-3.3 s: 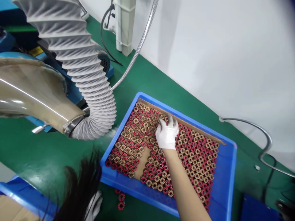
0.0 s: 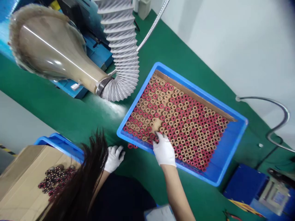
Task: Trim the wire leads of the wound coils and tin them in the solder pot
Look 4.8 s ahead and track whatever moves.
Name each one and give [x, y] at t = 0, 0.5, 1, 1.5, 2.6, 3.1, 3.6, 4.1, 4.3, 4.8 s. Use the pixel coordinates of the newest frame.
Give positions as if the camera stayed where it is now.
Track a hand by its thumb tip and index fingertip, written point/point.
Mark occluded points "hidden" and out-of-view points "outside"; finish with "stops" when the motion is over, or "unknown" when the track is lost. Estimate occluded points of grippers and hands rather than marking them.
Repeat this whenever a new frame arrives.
red coil core stack: [135, 147] [135, 147] [135, 147] [135, 147] [144, 156] [131, 147] [155, 148] [155, 129] [158, 129] hidden
red coil core stack: [130, 146] [130, 146] [130, 146] [130, 146] [135, 146] [117, 147] [115, 143] [113, 139] [117, 143] [112, 149]
left hand: [123, 151]/[122, 147] [123, 151]/[122, 147] [122, 151]/[122, 147] [123, 152]/[122, 147] [134, 152]/[133, 142] [116, 150]/[117, 144] unknown
right hand: [155, 140]/[155, 133] [151, 140]/[152, 134] [154, 140]/[154, 131] [152, 140]/[154, 132] [141, 160]/[145, 151] [133, 153]/[137, 142] [148, 147]/[148, 143] [153, 132]/[154, 126] [157, 132]/[156, 125] [138, 167]/[138, 155]

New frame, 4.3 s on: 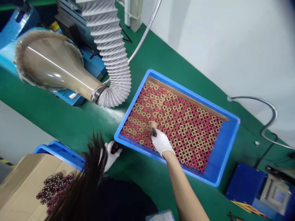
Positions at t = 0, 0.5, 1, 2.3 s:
red coil core stack: [115, 148] [110, 154] [111, 151] hidden
red coil core stack: hidden [137, 157] [136, 162] [154, 126]
left hand: [120, 149]/[115, 142] [115, 154]/[114, 150] [115, 149]/[111, 145] [114, 148]/[110, 144]
right hand: [154, 135]/[152, 128] [136, 171]/[136, 159] [134, 166]/[133, 157] [152, 129]/[155, 126]

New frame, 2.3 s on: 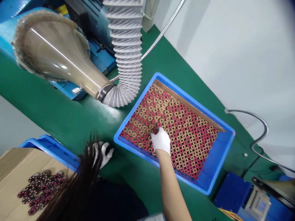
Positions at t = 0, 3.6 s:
blue plastic tray of coil cores: [174, 132] [171, 138]
left hand: [112, 148]/[108, 145] [123, 163]/[120, 158]
right hand: [153, 133]/[156, 130] [221, 167]/[224, 164]

